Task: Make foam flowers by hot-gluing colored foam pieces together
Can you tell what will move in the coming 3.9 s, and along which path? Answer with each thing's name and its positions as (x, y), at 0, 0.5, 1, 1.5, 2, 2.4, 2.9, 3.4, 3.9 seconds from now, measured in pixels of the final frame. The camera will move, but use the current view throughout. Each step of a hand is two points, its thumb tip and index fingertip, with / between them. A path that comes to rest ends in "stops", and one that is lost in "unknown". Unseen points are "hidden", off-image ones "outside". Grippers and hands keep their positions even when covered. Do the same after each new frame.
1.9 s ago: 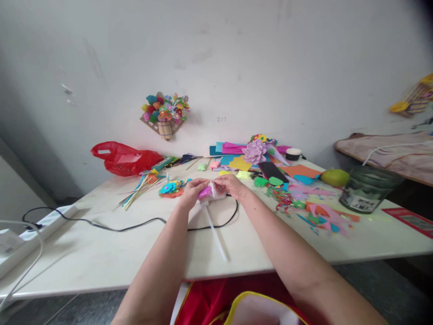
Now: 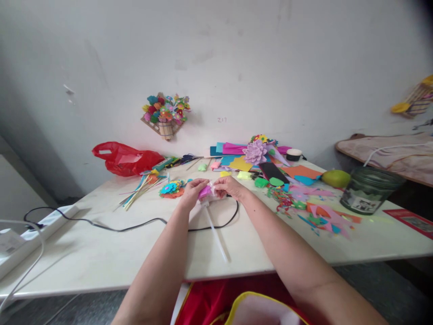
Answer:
left hand: (208, 182)/(209, 183) (210, 182)/(210, 183) (215, 192)/(211, 176) (210, 189)/(209, 184) (210, 187)/(209, 183) (207, 186)/(206, 188) (211, 188)/(208, 179) (211, 187)/(208, 181) (208, 186)/(207, 187)
right hand: (213, 188)/(213, 189) (216, 189)/(216, 189) (216, 184)/(217, 184) (214, 186)/(216, 186) (215, 184)/(214, 182) (210, 186)/(208, 182) (216, 185)/(208, 182) (215, 185)/(204, 183) (214, 185)/(203, 183)

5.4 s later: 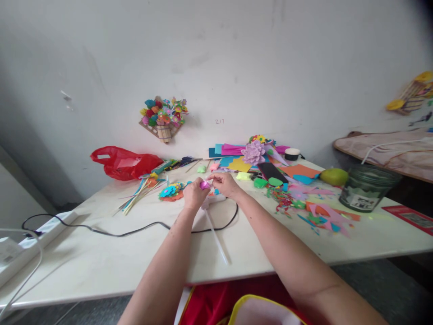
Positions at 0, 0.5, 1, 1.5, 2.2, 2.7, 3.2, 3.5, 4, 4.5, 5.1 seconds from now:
clear bag of pink foam clay: (205, 185) (206, 184) (209, 183) (209, 184) (207, 184) (209, 184) (225, 182) (233, 181) stops
left hand: (206, 188)/(203, 185) (211, 190)/(205, 180) (208, 188)/(206, 187) (210, 189)/(204, 187) (210, 188)/(205, 185) (212, 189)/(207, 179) (205, 181)/(195, 172) (204, 183)/(200, 179) (219, 199)/(218, 193) (217, 201)/(219, 198) (223, 197)/(222, 194)
right hand: (214, 183)/(206, 180) (207, 189)/(205, 185) (208, 185)/(207, 182) (208, 188)/(208, 186) stops

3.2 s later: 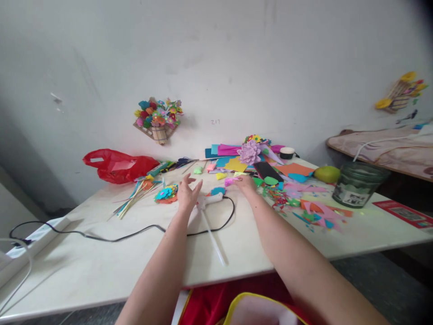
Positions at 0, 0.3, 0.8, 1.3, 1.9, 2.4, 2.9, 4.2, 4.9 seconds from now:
clear bag of pink foam clay: (222, 182) (230, 181) (229, 182) (230, 181) (228, 182) (227, 181) (214, 182) (209, 187) (207, 190)
left hand: (201, 182)/(191, 173) (200, 184)/(197, 180) (215, 200)/(214, 194) (213, 202)/(216, 198) (219, 197)/(218, 195) (218, 193)/(217, 190) (215, 190)/(211, 176) (210, 183)/(212, 182) (207, 184)/(209, 186)

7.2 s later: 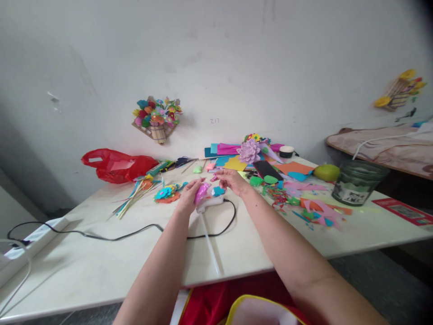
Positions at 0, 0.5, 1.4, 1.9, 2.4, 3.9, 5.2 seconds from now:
left hand: (203, 181)/(205, 180) (205, 181)/(210, 187) (205, 182)/(204, 188) (206, 182)/(205, 188) (205, 182)/(205, 186) (205, 181)/(209, 184) (204, 181)/(203, 187)
right hand: (217, 177)/(215, 175) (210, 182)/(208, 180) (210, 180)/(208, 180) (209, 185)/(205, 184) (208, 181)/(207, 183) (205, 181)/(203, 183) (205, 184)/(203, 184)

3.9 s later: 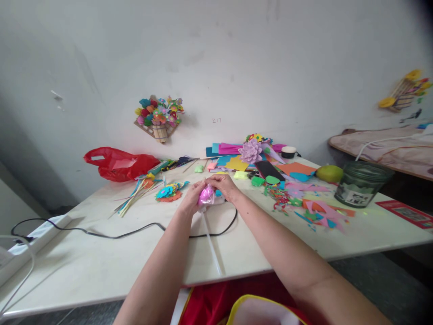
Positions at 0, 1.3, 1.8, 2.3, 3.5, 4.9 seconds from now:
clear bag of pink foam clay: (207, 194) (208, 193) (201, 195) (202, 186) stops
left hand: (206, 181)/(210, 184) (205, 180)/(204, 186) (205, 178)/(209, 188) (192, 172)/(197, 176) (195, 173)/(197, 178) unknown
right hand: (206, 181)/(205, 183) (207, 184)/(205, 183) (204, 184)/(203, 183) (212, 173)/(212, 177) (209, 183)/(212, 188) (209, 182)/(216, 186)

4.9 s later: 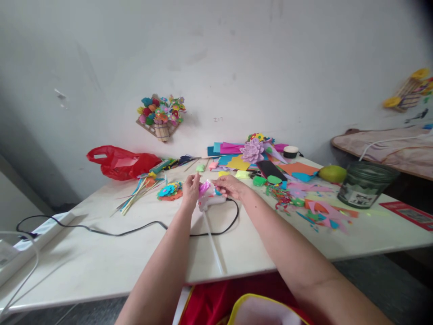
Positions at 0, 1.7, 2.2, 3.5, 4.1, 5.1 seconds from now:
clear bag of pink foam clay: (206, 187) (234, 178) (231, 179) stops
right hand: (211, 181)/(218, 185) (242, 169)/(237, 173) (229, 172)/(232, 177) (228, 179)/(231, 180) (230, 177)/(231, 181) (229, 174)/(230, 182)

